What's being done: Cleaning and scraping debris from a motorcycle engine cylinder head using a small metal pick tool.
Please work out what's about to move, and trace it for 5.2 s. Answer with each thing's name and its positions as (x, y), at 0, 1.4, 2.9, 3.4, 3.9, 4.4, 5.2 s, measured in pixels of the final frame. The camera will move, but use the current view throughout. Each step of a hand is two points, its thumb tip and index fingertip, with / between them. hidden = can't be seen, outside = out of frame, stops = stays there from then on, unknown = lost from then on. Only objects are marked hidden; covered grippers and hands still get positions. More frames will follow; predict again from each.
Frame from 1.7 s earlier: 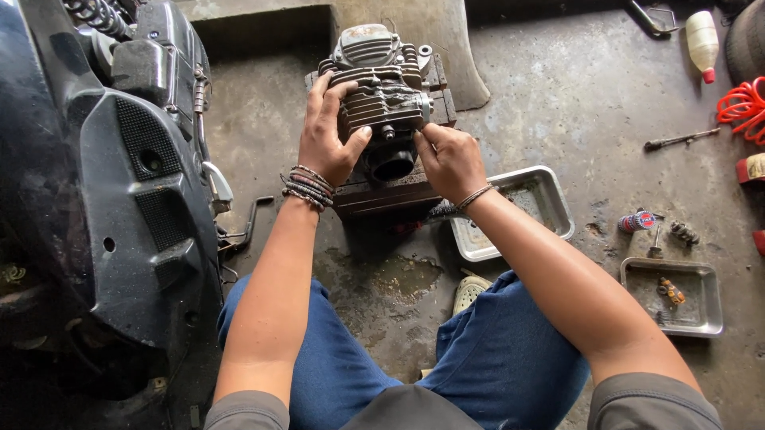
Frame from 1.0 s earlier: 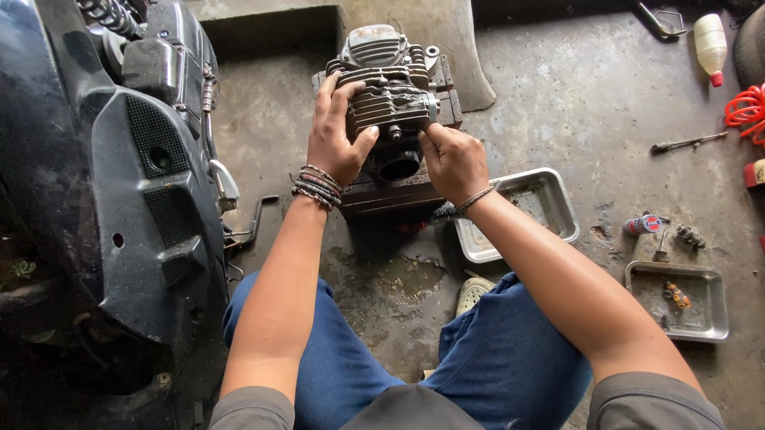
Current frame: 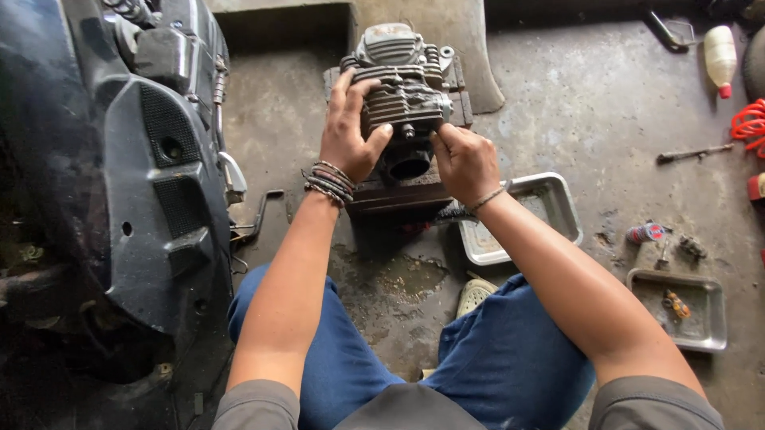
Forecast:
thin metal pick tool: (435, 129) (438, 126) (448, 130) (516, 168) (512, 170) (441, 135) (438, 122)
right hand: (436, 136)/(447, 147) (440, 131)/(455, 146) (446, 134)/(452, 119) (440, 127)/(445, 125) (435, 139)/(439, 131) (441, 140)/(450, 129) (442, 129)/(443, 140)

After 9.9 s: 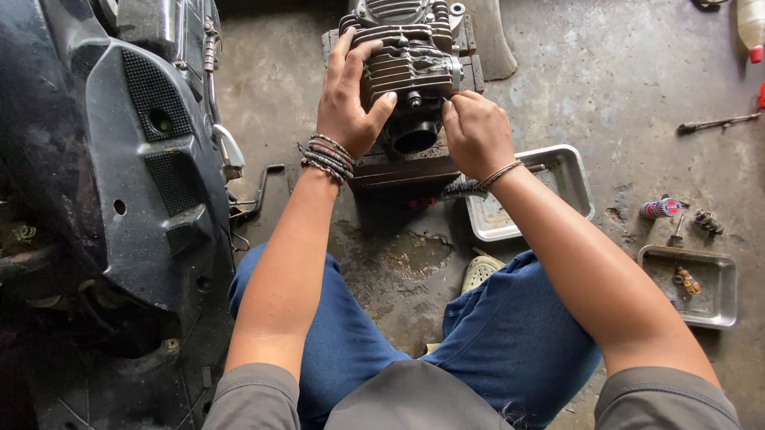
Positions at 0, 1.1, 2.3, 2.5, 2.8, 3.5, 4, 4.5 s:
thin metal pick tool: (446, 99) (445, 100) (448, 98) (449, 97) (449, 99) (444, 98) (448, 98) (556, 155)
right hand: (450, 104)/(455, 123) (445, 104)/(449, 125) (446, 105)/(449, 126) (447, 102)/(450, 124) (447, 107)/(450, 126) (441, 104)/(440, 118) (446, 105)/(448, 122) (468, 109)/(478, 133)

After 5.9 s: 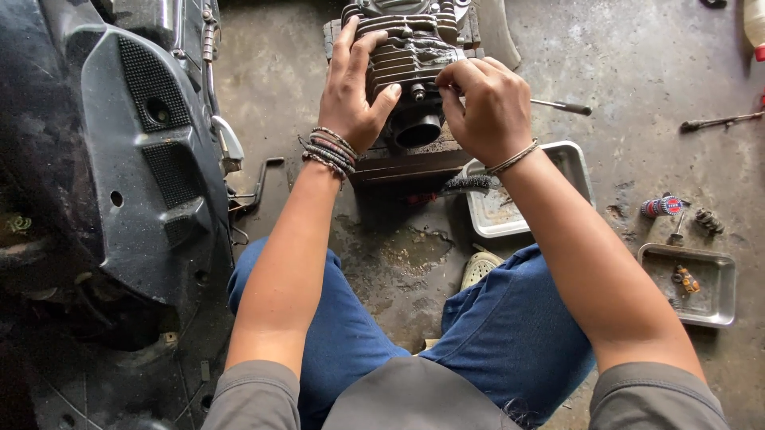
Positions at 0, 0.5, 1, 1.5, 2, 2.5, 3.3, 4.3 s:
thin metal pick tool: (545, 103) (550, 126) (421, 109) (411, 199) hidden hidden hidden hidden
left hand: (394, 91)/(383, 34) (393, 89)/(381, 34) (390, 84)/(378, 28) (404, 93)/(395, 35) (405, 103)/(395, 55) (409, 93)/(406, 44) (409, 93)/(402, 45) (405, 100)/(401, 52)
right hand: (451, 85)/(447, 87) (463, 88)/(458, 90) (434, 121)/(431, 115) (445, 105)/(450, 98) (432, 112)/(436, 109) (430, 107)/(434, 101) (437, 104)/(440, 102) (431, 107)/(434, 105)

